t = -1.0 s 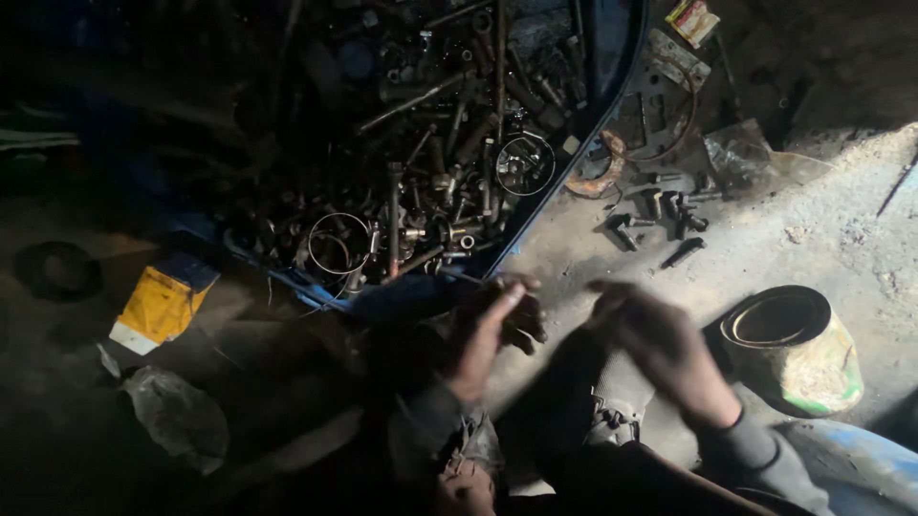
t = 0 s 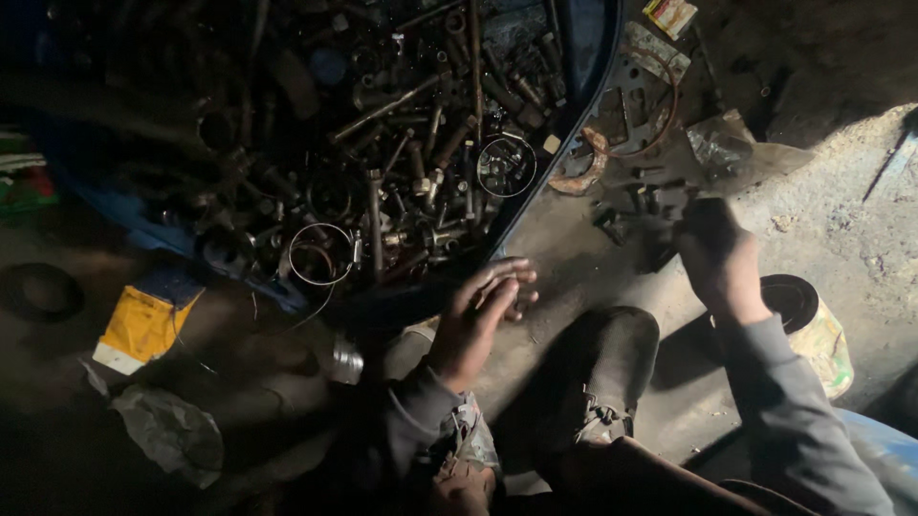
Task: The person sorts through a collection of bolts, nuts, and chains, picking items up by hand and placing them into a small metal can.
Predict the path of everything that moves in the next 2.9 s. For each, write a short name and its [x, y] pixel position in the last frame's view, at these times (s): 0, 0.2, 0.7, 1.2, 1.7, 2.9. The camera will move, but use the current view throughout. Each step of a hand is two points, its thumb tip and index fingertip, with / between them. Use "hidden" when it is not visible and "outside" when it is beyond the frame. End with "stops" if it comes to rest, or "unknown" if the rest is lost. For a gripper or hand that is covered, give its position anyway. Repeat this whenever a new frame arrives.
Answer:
bunch of short dark bolts: [635, 212] [635, 212] [635, 212] [610, 229] [600, 247] [564, 291]
dark hex bolt: hidden hidden [535, 302] [505, 317] [489, 314] [405, 222]
left hand: [511, 280]/[528, 262] [511, 270]/[537, 255] [508, 271]/[545, 296] [486, 270]/[516, 289] [485, 288]/[520, 269] [423, 223]/[422, 202]
right hand: [673, 232]/[681, 215] [624, 300]/[622, 277] [665, 238]/[679, 223] [599, 252]/[616, 213] [587, 270]/[604, 225] [553, 316]/[561, 266]

